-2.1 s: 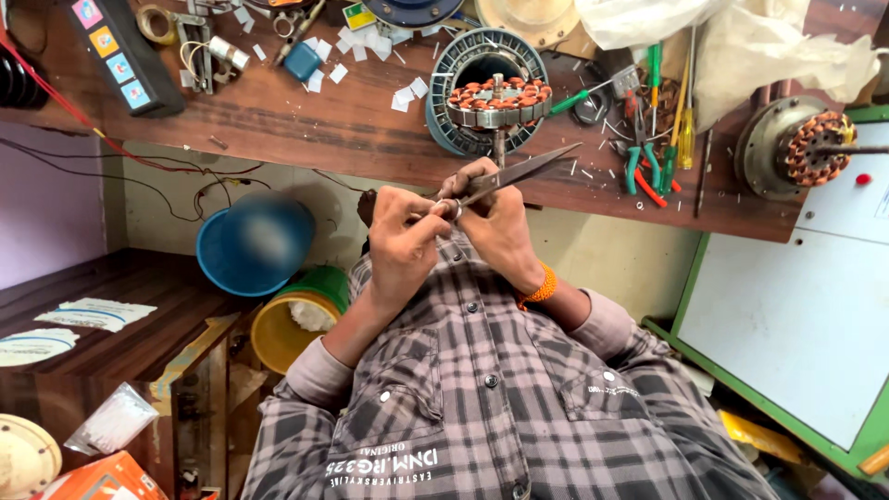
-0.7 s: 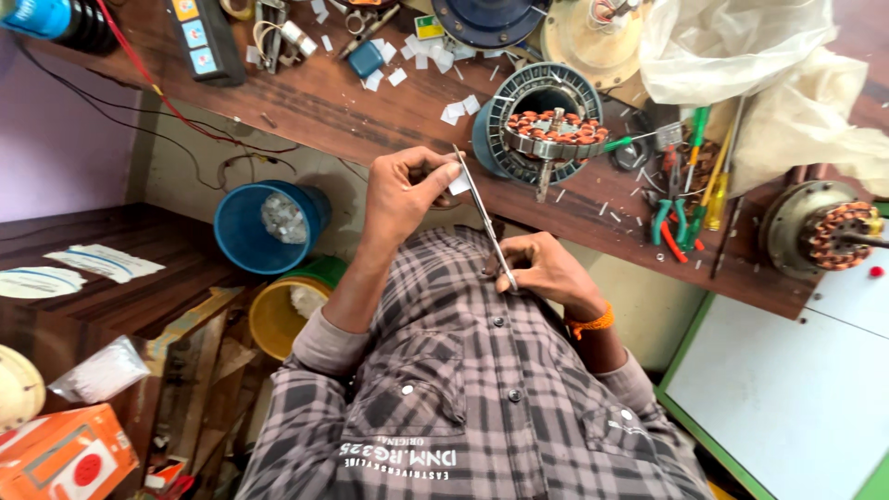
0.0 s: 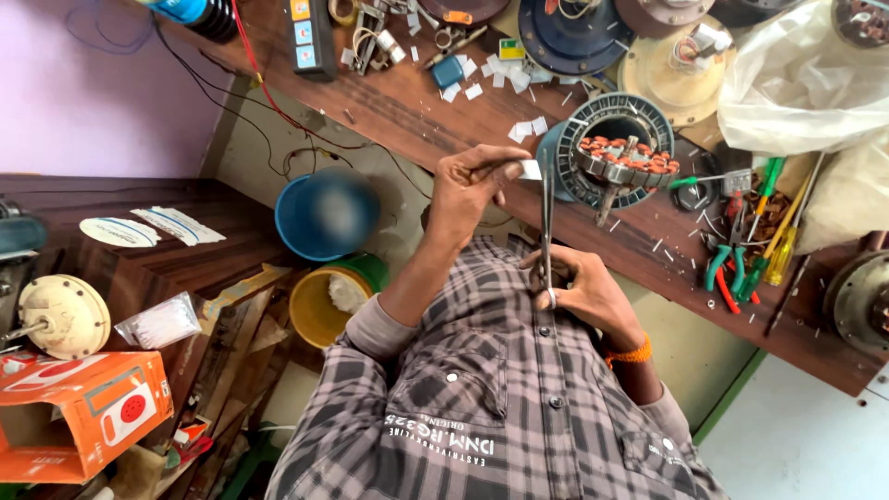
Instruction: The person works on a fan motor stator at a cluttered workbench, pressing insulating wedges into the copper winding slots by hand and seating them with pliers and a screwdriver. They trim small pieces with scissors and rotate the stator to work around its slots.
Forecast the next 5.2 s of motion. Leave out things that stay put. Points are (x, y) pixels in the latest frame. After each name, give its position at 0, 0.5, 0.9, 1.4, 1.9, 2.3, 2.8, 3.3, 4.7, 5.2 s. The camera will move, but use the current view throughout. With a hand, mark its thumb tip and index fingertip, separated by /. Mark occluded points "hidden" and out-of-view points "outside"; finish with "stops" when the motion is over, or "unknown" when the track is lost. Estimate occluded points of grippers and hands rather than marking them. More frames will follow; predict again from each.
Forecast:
steel scissors: (547, 222) (541, 232) (544, 239) (541, 235) (565, 233) (649, 250) (640, 238) stops
small white insulating piece: (529, 169) (531, 190) (534, 192) (529, 189) (530, 193) (524, 192) (562, 256) (575, 277) (584, 255) (572, 268)
left hand: (519, 165)/(521, 145) (520, 182)/(526, 177) (524, 183)/(529, 179) (519, 180)/(525, 175) (527, 179)/(531, 179) (515, 192)/(518, 179) (551, 252)/(553, 248) (563, 271)/(566, 268) (574, 251)/(582, 245) (563, 264)/(561, 262)
right hand: (529, 304)/(526, 270) (533, 312)/(533, 287) (536, 317)/(534, 292) (535, 315)/(532, 291) (552, 296)/(557, 288) (636, 286)/(655, 278) (589, 280)/(591, 258) (586, 288)/(593, 283) (583, 258)/(589, 251) (574, 271)/(582, 271)

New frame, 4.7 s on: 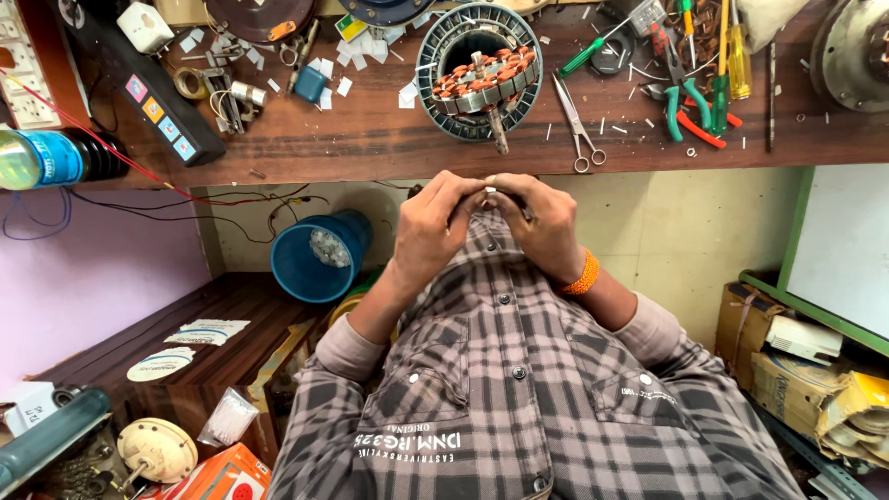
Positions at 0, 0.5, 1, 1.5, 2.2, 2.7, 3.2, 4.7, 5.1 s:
small white insulating piece: (490, 190) (490, 207) (483, 194) (493, 204) (503, 202) (641, 136) (622, 107) (497, 76) (510, 67)
left hand: (478, 192)/(478, 183) (482, 207)/(480, 206) (474, 202)/(469, 197) (488, 213)/(482, 196) (488, 207)/(484, 191) (424, 131)/(417, 122) (424, 131)/(413, 111) (489, 83)/(500, 32) (489, 83)/(500, 28)
right hand: (496, 191)/(495, 183) (494, 209)/(497, 205) (486, 193)/(493, 186) (501, 205)/(506, 193) (508, 196)/(510, 192) (637, 127)/(651, 126) (619, 100)/(640, 97) (512, 81)/(510, 71) (518, 66)/(519, 55)

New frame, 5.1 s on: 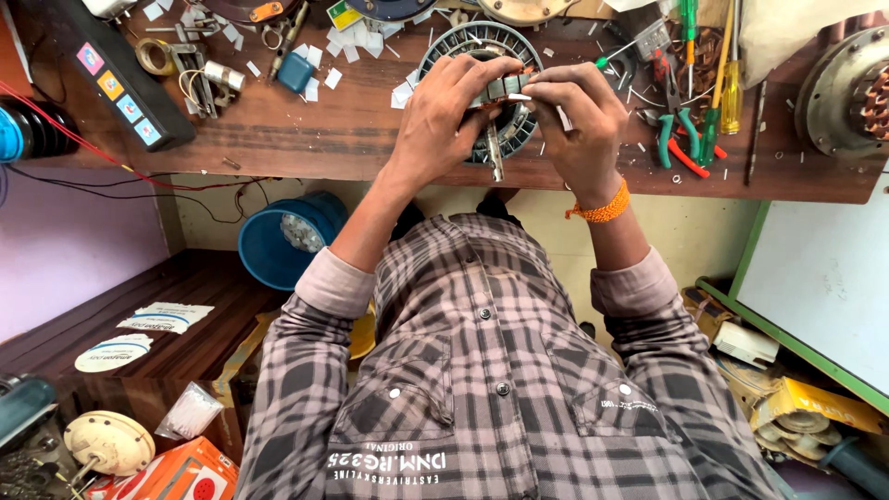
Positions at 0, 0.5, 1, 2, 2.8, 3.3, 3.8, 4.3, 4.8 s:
copper-wound stator with shaft: (492, 92) (494, 90) (483, 80) (492, 86) (486, 122) (494, 121) (494, 120) (496, 125) (485, 112)
small white insulating piece: (518, 97) (509, 104) (504, 86) (499, 99) (503, 152) (506, 151) (511, 146) (510, 152) hidden
left hand: (494, 109)/(514, 58) (497, 107)/(514, 56) (491, 90)/(494, 44) (489, 107)/(498, 66) (498, 169)/(491, 114) (502, 149)/(496, 114) (513, 142)/(496, 114) (516, 162)/(498, 115) (491, 145)/(488, 108)
right hand: (527, 96)/(530, 88) (529, 102)/(518, 98) (512, 85)/(516, 76) (513, 123)/(504, 96) (514, 159)/(519, 117) (508, 147)/(514, 111) (514, 143)/(519, 107) (525, 151)/(516, 109) (513, 148)/(506, 103)

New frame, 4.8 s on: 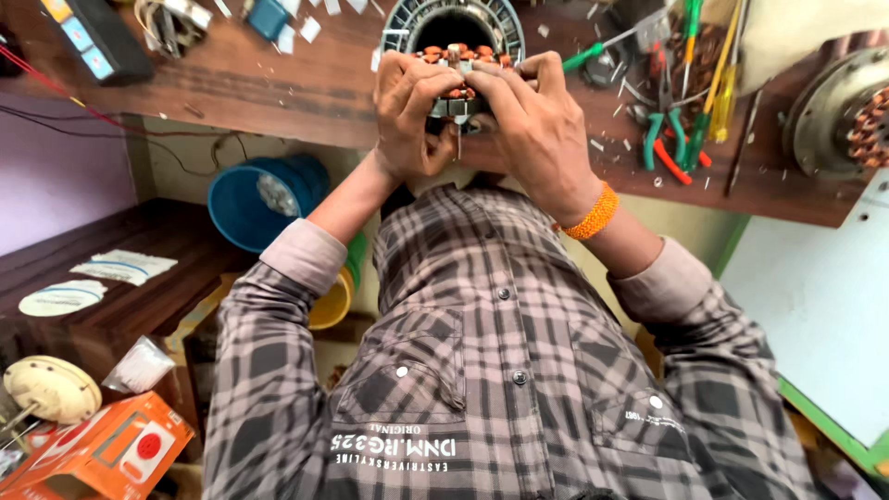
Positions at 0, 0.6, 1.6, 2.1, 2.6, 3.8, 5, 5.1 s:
copper-wound stator with shaft: (457, 83) (456, 85) (453, 90) (451, 92) (452, 93) (446, 91) stops
small green-handled screwdriver: (597, 50) (597, 50) (597, 50) (649, 39) (528, 142) (519, 115) (508, 52) (503, 38)
left hand: (459, 119)/(457, 78) (468, 116)/(450, 72) (449, 113)/(445, 87) (440, 140)/(425, 91) (437, 133)/(429, 95) (434, 132)/(427, 91) (436, 140)/(425, 83) (441, 146)/(440, 94)
right hand: (481, 125)/(475, 74) (474, 118)/(472, 72) (588, 117)/(585, 109) (652, 27)/(679, 15) (527, 138)/(574, 116) (521, 113)/(549, 95) (517, 40)/(528, 8) (511, 26)/outside

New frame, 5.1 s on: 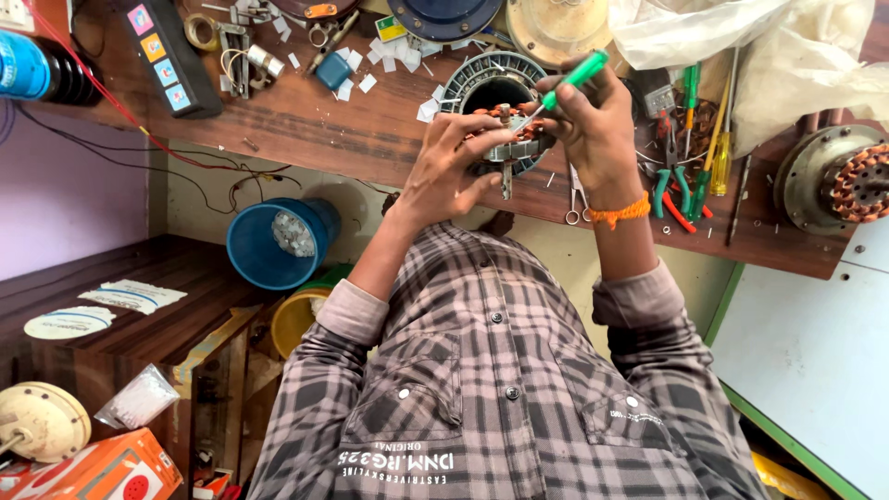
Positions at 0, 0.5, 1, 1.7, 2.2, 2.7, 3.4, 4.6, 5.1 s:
small green-handled screwdriver: (558, 93) (664, 102) (614, 166) (622, 178) (575, 185) (556, 181) (609, 158) (596, 147) (596, 147)
left hand: (496, 180)/(506, 133) (493, 169)/(502, 131) (501, 171)/(512, 138) (505, 154)/(522, 123) (503, 167)/(522, 121) (518, 151)/(529, 113) (508, 162)/(522, 115) (490, 163)/(484, 122) (421, 114)/(412, 96)
right hand: (565, 85)/(567, 65) (697, 93)/(689, 81) (639, 160)/(630, 151) (633, 178)/(644, 160) (566, 181)/(591, 171) (541, 178)/(565, 161) (612, 144)/(622, 135) (551, 150)/(567, 103) (579, 229)/(575, 220)

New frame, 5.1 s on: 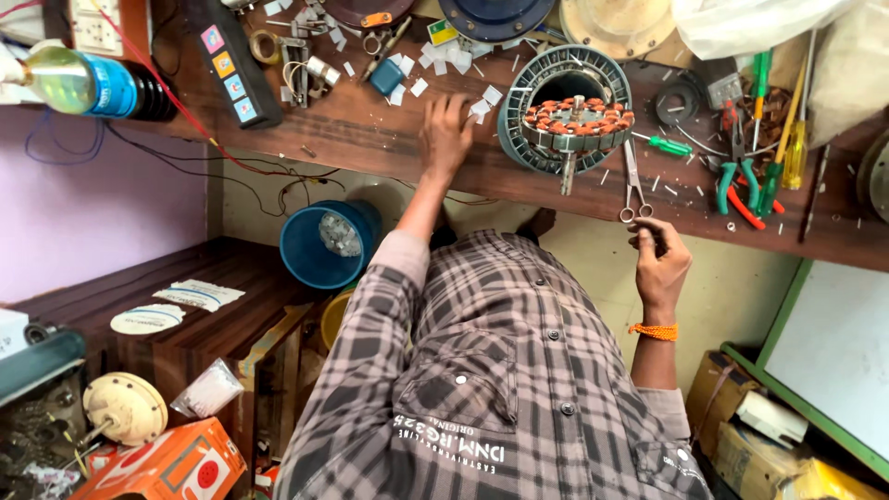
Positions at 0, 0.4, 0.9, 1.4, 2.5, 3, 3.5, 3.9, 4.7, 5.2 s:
steel scissors: (633, 181) (633, 181) (647, 190) (637, 193) (696, 260) (570, 265) (556, 255) (545, 257) (637, 257) (666, 244)
small white insulating piece: hidden hidden (449, 96) (421, 92) (504, 164) (532, 191) (533, 189) (538, 181) (551, 246) (550, 232)
left hand: (476, 115)/(468, 97) (468, 86)/(470, 74) (460, 92)/(461, 87) (433, 104)/(421, 79) (497, 161)/(493, 152) (528, 178)/(533, 177) (530, 172)/(534, 172) (533, 165)/(536, 166) (534, 253)/(579, 207) (557, 236)/(556, 230)
right hand: (644, 231)/(639, 221) (647, 239)/(643, 235) (617, 217)/(630, 200) (595, 213)/(621, 181) (630, 236)/(643, 223) (548, 314)/(531, 272) (557, 304)/(547, 283) (561, 293)/(558, 285) (558, 247)/(565, 233) (566, 241)/(585, 221)

